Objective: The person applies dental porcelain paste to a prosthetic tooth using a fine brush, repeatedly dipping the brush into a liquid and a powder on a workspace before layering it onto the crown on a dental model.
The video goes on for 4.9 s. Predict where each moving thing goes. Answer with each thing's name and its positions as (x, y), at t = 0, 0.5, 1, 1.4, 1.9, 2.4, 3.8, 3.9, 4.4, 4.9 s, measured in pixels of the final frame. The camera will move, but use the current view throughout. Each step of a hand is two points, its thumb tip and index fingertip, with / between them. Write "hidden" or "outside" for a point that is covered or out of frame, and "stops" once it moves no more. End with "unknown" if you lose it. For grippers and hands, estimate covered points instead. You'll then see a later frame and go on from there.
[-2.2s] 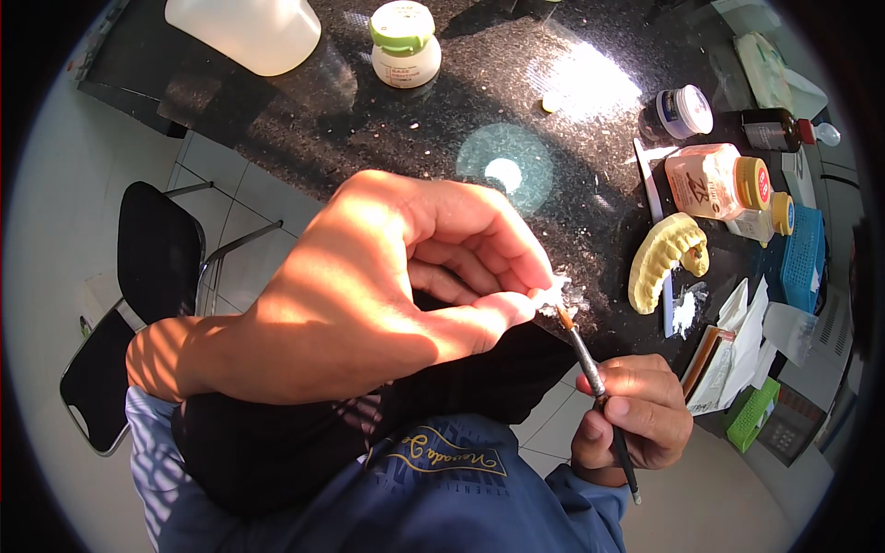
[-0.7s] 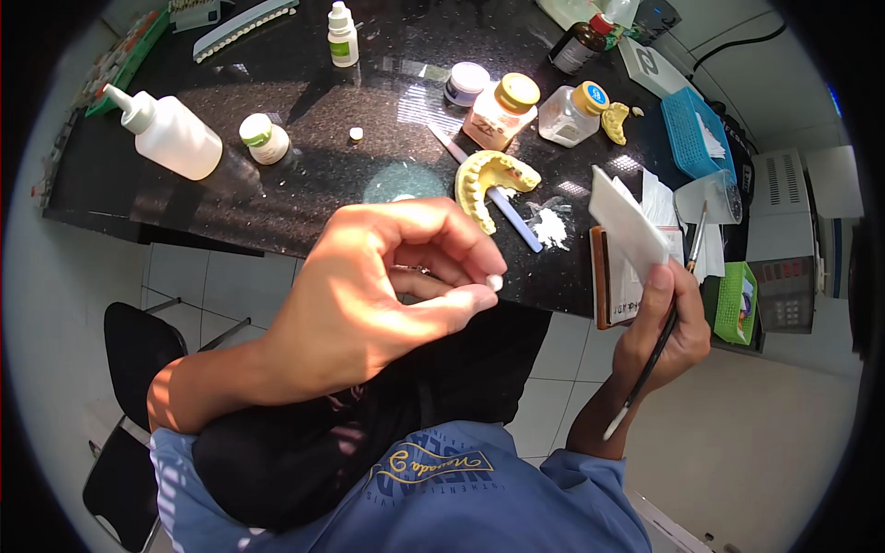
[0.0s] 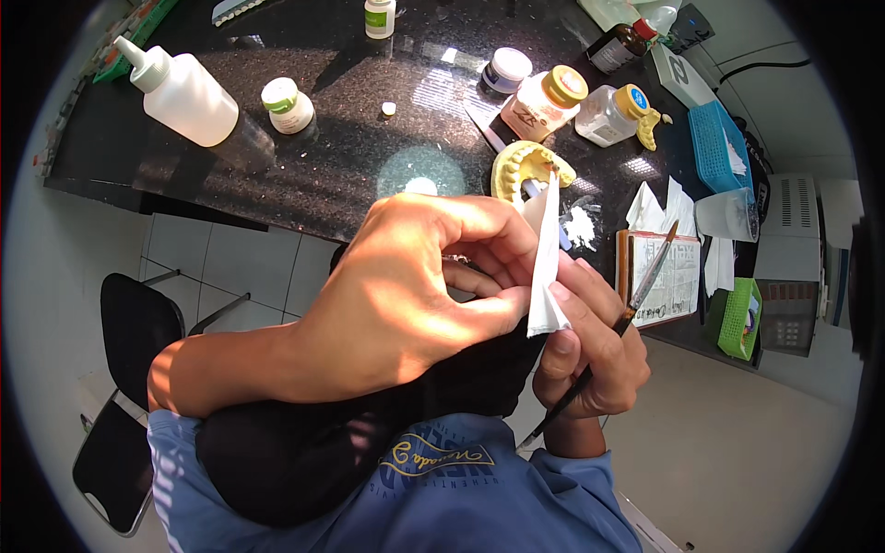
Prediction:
fine black-handled brush: (617, 329) (633, 339) (701, 328) (599, 227) (637, 259) (647, 311) (624, 314) (625, 310) (623, 297) (620, 297)
small white dental crown: (532, 277) (534, 277) (508, 246) (471, 204) (435, 169) (498, 204) (517, 252) (519, 251) (517, 236) (513, 237)
yellow dental arch model: (526, 166) (526, 166) (526, 166) (526, 166) (518, 184) (515, 287) (486, 291) (487, 292) (484, 283) (482, 284)
folded white tissue: (546, 263) (580, 272) (671, 239) (665, 231) stops
left hand: (512, 298)/(531, 276) (517, 289)/(528, 268) (490, 261)/(500, 237) (448, 220)/(461, 188) (417, 191)/(420, 154) (474, 222)/(494, 187) (495, 267)/(516, 246) (496, 265)/(517, 246) (503, 245)/(511, 234) (501, 249)/(509, 234)
right hand: (557, 311)/(556, 285) (608, 298)/(599, 278) (706, 274)/(718, 256) (563, 198)/(592, 143) (565, 208)/(617, 156) (563, 281)/(631, 215) (535, 273)/(593, 186) (537, 271)/(592, 184) (543, 252)/(580, 169) (539, 252)/(575, 173)

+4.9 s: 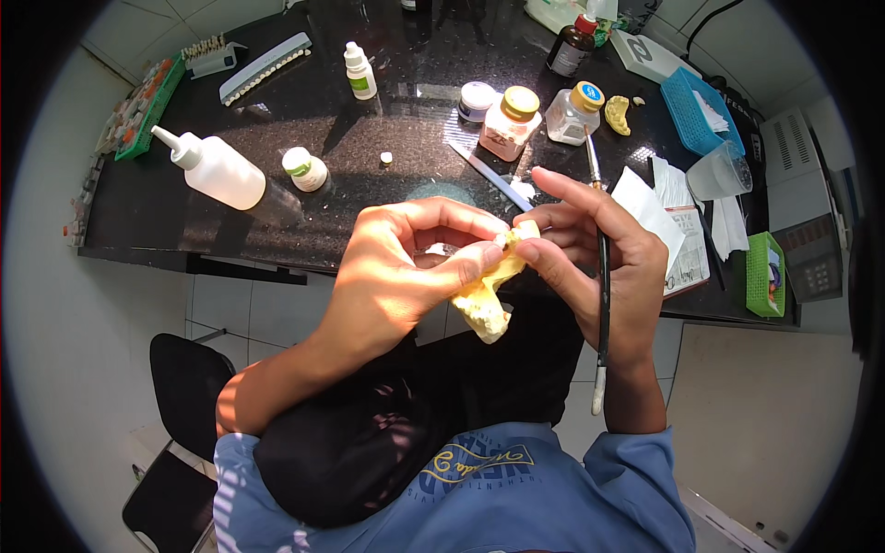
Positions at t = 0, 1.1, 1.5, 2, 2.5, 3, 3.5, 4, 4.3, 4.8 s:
fine black-handled brush: (604, 270) (610, 261) (610, 262) (611, 264) (622, 268) (625, 269) (627, 263) stops
small white dental crown: (501, 239) (503, 239) (506, 239) (509, 239) (524, 255) (526, 257) (524, 233) stops
yellow dental arch model: (484, 283) (493, 286) (493, 288) (494, 291) (501, 290) (498, 286) (500, 286) (504, 280) stops
left hand: (491, 250)/(499, 238) (488, 245)/(487, 234) (489, 247)/(488, 236) (495, 252)/(495, 234) (499, 273)/(509, 248) (500, 274)/(508, 256) (505, 273)/(506, 228) (516, 393)/(517, 222) (519, 393)/(520, 227) (518, 395)/(520, 230)

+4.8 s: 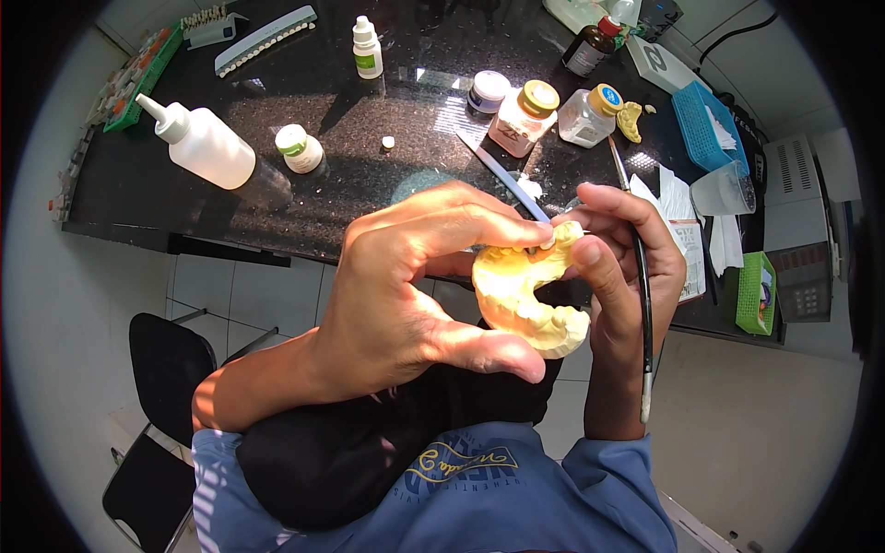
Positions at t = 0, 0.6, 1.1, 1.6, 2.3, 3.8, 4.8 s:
fine black-handled brush: (643, 275) (642, 279) (640, 278) (642, 282) (654, 321) hidden hidden
small white dental crown: (546, 242) (544, 246) (540, 250) (545, 244) (532, 298) (529, 271) (529, 271)
left hand: (525, 412)/(534, 235) (545, 367)/(530, 220) (546, 307)/(525, 246) (536, 283)/(519, 219) (520, 327)/(525, 249) (499, 279)/(515, 262) (502, 284)/(518, 262)
right hand: (576, 242)/(587, 191) (571, 244)/(586, 192) (568, 244)/(582, 194) (569, 252)/(592, 191) (558, 323)/(614, 279) unknown

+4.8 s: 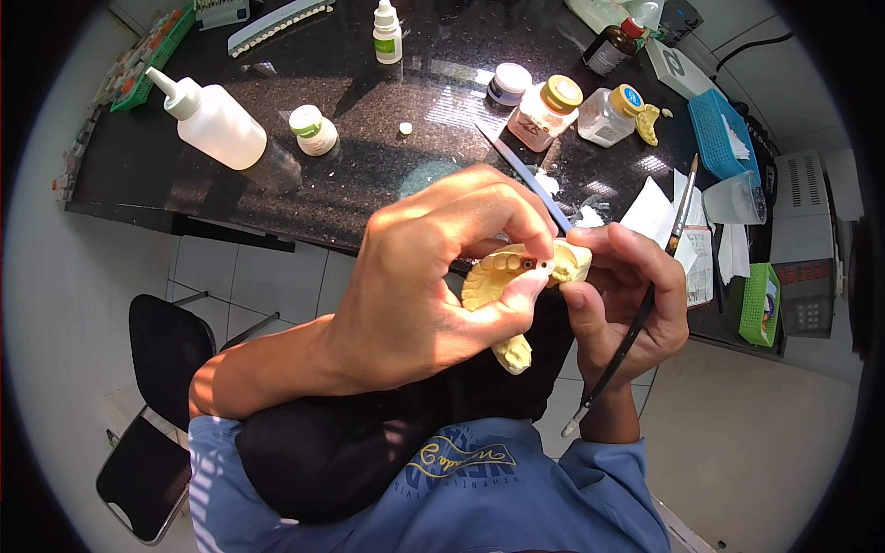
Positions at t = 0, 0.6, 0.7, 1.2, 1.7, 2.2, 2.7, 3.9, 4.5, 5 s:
fine black-handled brush: hidden hidden (648, 301) (654, 296) (675, 284) (649, 273) (807, 220) (572, 305) (537, 293) (532, 294)
small white dental crown: (545, 265) (544, 264) (543, 262) (534, 245) (510, 216) (472, 213) (410, 213) (425, 229) (441, 231) (442, 232)
yellow dental arch model: hidden hidden (502, 281) (522, 274) (595, 219) (584, 208) stops
left hand: (517, 278)/(535, 256) (514, 275)/(536, 250) (515, 275)/(537, 250) (514, 264)/(524, 229) (493, 233)/(500, 210) (465, 218)/(464, 201) (400, 219)/(414, 212) (404, 240)/(407, 226) (415, 244)/(421, 223) (417, 245)/(421, 226)

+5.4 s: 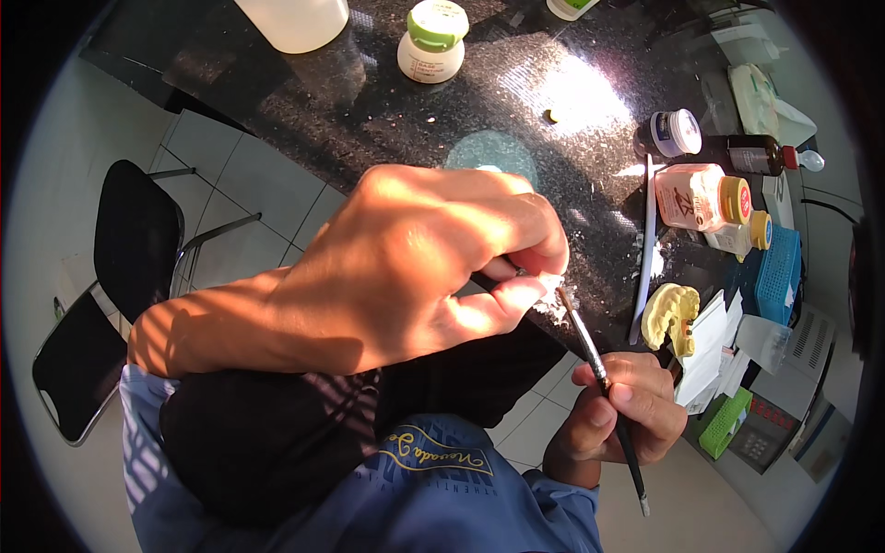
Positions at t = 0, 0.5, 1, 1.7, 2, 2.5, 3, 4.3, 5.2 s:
fine black-handled brush: (607, 390) (610, 389) (608, 390) (664, 429) (719, 442) (693, 412) (693, 454) (687, 480) (612, 390)
small white dental crown: (550, 281) (552, 280) (554, 281) (533, 286) (482, 265) (600, 387) (653, 408) (436, 357) (508, 284)
folded white tissue: (708, 346) (708, 346) (708, 346) (708, 346) (708, 346) (703, 328) (653, 387) (730, 338) (730, 338)
left hand: (513, 275)/(531, 262) (514, 276)/(532, 263) (514, 275)/(532, 262) (504, 278)/(529, 261) (458, 269)/(483, 255) (573, 390)/(598, 378) (635, 413)/(647, 392) (416, 363)/(417, 346) (480, 282)/(488, 278)
right hand: (574, 394)/(620, 384) (576, 395)/(622, 381) (575, 396)/(620, 385) (643, 421)/(679, 409) (717, 409)/(722, 405) (702, 366)/(714, 352) (671, 421)/(692, 414) (678, 475)/(716, 432) (560, 346)/(586, 336)

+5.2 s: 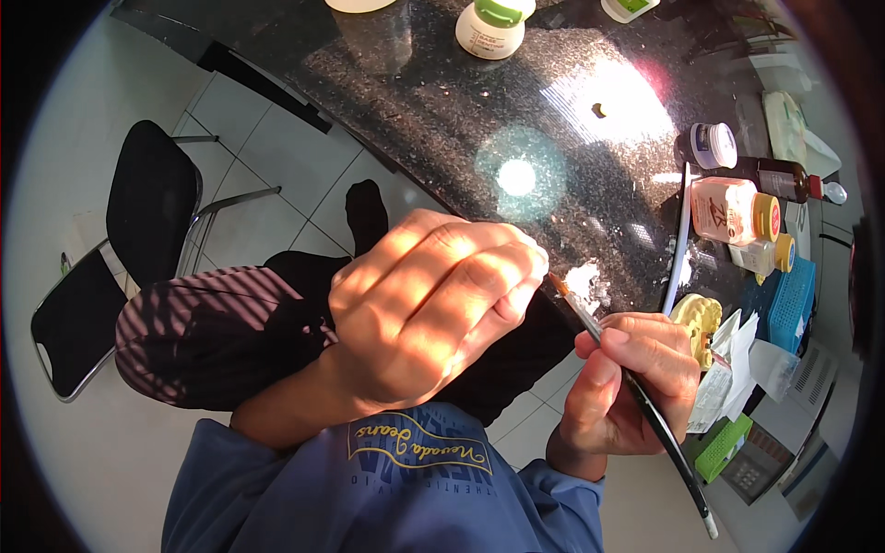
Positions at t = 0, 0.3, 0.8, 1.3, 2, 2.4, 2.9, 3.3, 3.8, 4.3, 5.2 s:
fine black-handled brush: (639, 391) (636, 390) (635, 392) (652, 399) (649, 389) (697, 453) (807, 393) (748, 419) (746, 421) (651, 448) (753, 414)
small white dental crown: (542, 271) (541, 269) (541, 270) (535, 265) (531, 266) (497, 247) (536, 336) (581, 337) (610, 340) (617, 348) (590, 346)
left hand: (512, 266)/(523, 261) (515, 272)/(520, 261) (519, 271)/(516, 264) (518, 265)/(515, 258) (517, 266)/(507, 260) (480, 250)/(485, 241) (532, 335)/(536, 332) (572, 337)/(584, 333) (593, 336)/(604, 334) (595, 340)/(614, 342) (569, 346)/(586, 337)
right hand: (589, 341)/(618, 332) (583, 337)/(611, 324) (580, 339)/(608, 326) (609, 363)/(630, 348) (601, 342)/(622, 335) (694, 437)/(718, 427) (794, 378)/(792, 382) (748, 391)/(755, 385) (740, 392)/(749, 387) (614, 429)/(659, 432) (756, 393)/(760, 382)

